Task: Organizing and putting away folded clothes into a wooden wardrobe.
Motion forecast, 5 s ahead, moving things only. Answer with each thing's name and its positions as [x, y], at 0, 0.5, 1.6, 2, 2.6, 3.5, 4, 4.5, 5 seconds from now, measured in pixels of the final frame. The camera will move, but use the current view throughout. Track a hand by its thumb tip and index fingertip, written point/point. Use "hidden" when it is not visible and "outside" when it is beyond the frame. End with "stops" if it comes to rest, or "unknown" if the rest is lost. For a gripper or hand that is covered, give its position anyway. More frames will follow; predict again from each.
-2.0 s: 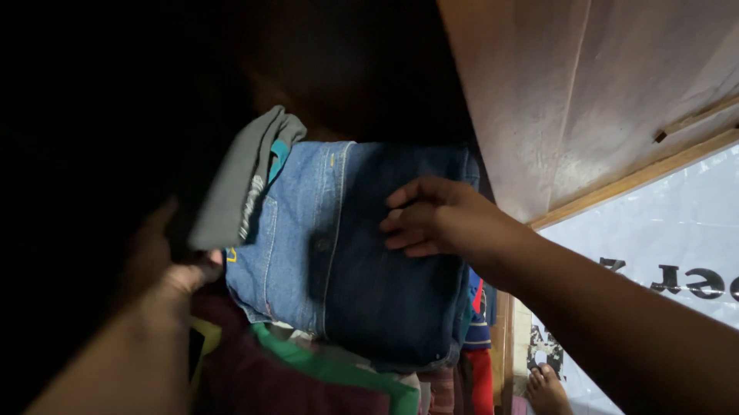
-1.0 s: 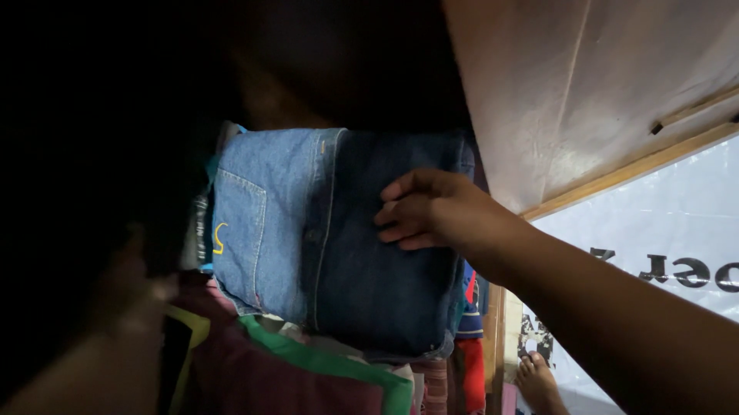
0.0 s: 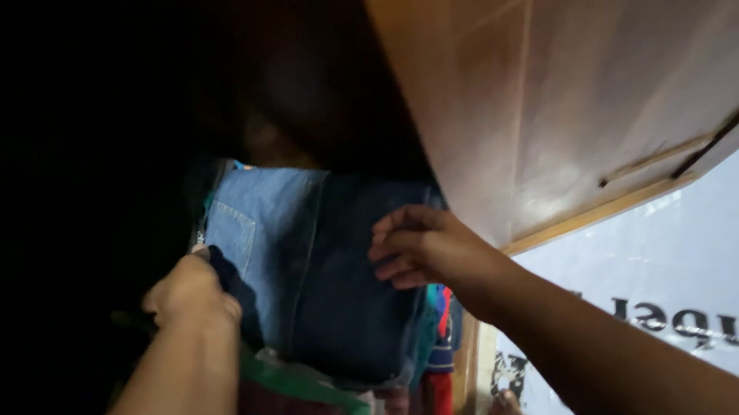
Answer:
left hand: [197, 249]/[174, 275] [299, 204]/[253, 211] outside outside unknown
right hand: [387, 240]/[379, 234] [470, 213]/[458, 218] outside unknown

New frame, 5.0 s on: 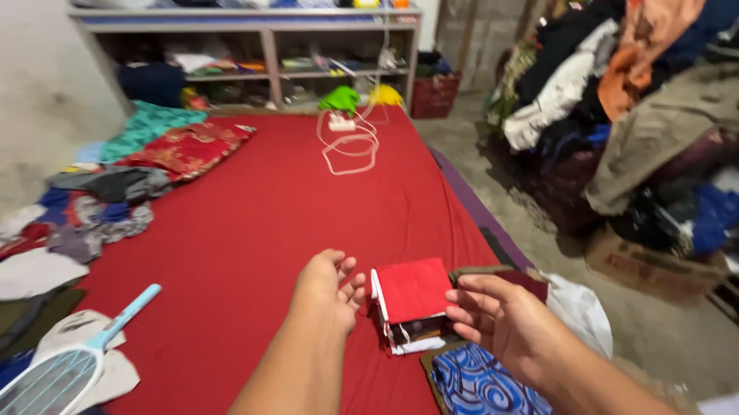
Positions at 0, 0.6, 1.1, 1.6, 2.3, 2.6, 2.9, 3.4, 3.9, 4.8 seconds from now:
blue swirl-patterned cloth: [485, 383] [485, 383] [485, 383] [485, 383] outside outside [570, 406] [533, 369] [561, 319] outside
left hand: [338, 256]/[341, 259] [415, 278]/[417, 282] [447, 333]/[448, 336] [477, 390]/[472, 393] outside outside outside [512, 368]/[522, 376] [546, 302]/[555, 311] outside
right hand: [472, 281]/[463, 285] [509, 309]/[500, 313] [539, 374]/[526, 377] outside outside outside outside [570, 407]/[561, 407] [610, 405]/[604, 405] outside

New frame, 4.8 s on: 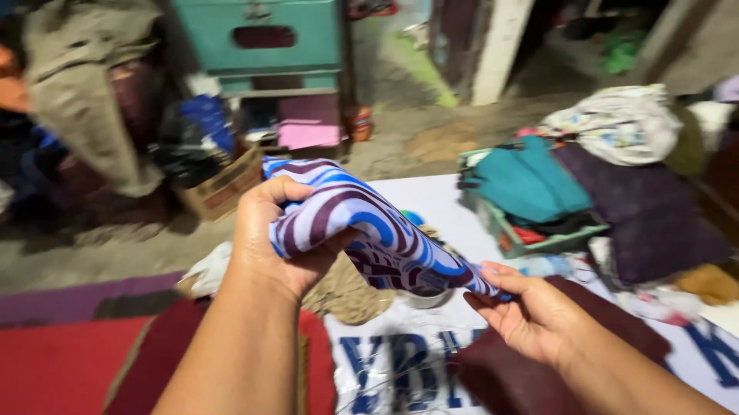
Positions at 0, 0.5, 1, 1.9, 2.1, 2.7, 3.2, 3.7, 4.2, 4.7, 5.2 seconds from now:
blue swirl-patterned cloth: [381, 236] [706, 277] outside hidden hidden hidden hidden hidden outside outside outside
left hand: [307, 186]/[332, 176] [567, 187]/[584, 176] outside outside outside outside outside outside outside outside outside
right hand: [490, 272]/[486, 266] outside outside outside outside unknown

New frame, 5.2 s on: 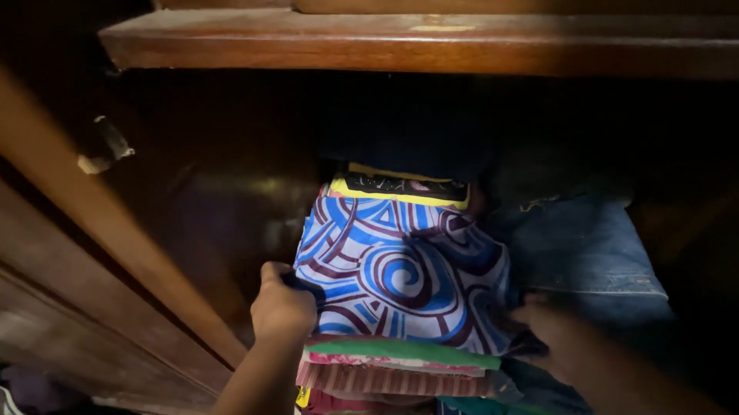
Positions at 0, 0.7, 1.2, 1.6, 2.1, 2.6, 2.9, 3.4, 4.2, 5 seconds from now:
blue swirl-patterned cloth: [402, 274] [403, 284] [388, 353] outside outside outside hidden hidden hidden hidden
left hand: [301, 292]/[287, 267] [296, 312]/[278, 284] [304, 299]/[283, 267] [380, 279]/[370, 254] [706, 404]/[709, 365] unknown
right hand: [512, 310]/[527, 306] [508, 309]/[512, 300] [522, 296]/[528, 295] [596, 323]/[578, 316] outside unknown

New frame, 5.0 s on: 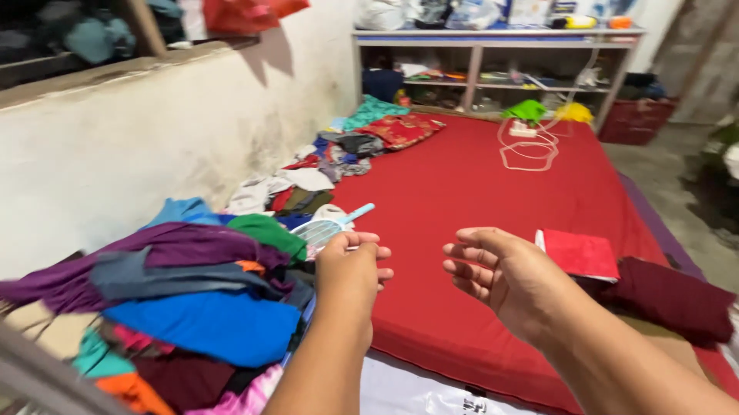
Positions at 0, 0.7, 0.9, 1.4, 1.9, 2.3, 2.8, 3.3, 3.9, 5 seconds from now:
tan cloth with rose print: [658, 344] [658, 344] [658, 344] [658, 344] [658, 344] [658, 344] [658, 344] [691, 390] [694, 403] outside
left hand: [371, 248]/[378, 241] [516, 202]/[523, 202] [555, 192]/[560, 193] [601, 187]/[605, 187] [607, 205]/[610, 206] [617, 246]/[619, 250] [629, 322]/[622, 329] [635, 372]/[608, 356] [647, 388]/[639, 393] outside
right hand: [469, 233]/[463, 240] [609, 200]/[599, 206] [646, 189]/[638, 195] [699, 196]/[688, 201] [698, 215]/[688, 218] [713, 280]/[701, 284] [709, 388]/[696, 391] [677, 414]/outside outside outside

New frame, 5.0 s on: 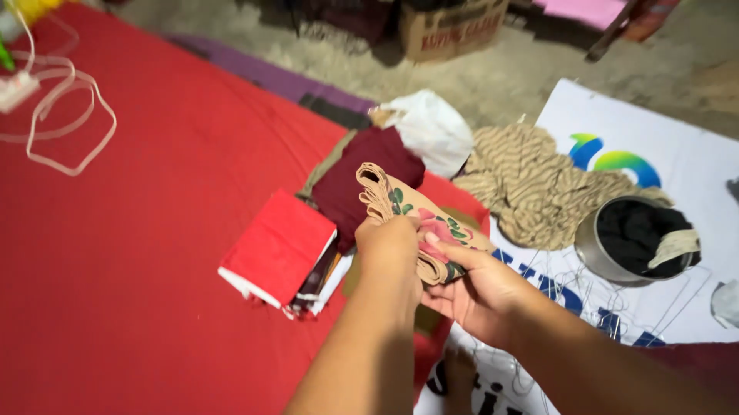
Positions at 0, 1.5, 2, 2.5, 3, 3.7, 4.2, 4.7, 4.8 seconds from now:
tan cloth with rose print: [421, 225] outside outside hidden hidden hidden hidden hidden hidden
right hand: [435, 239]/[425, 244] outside outside unknown

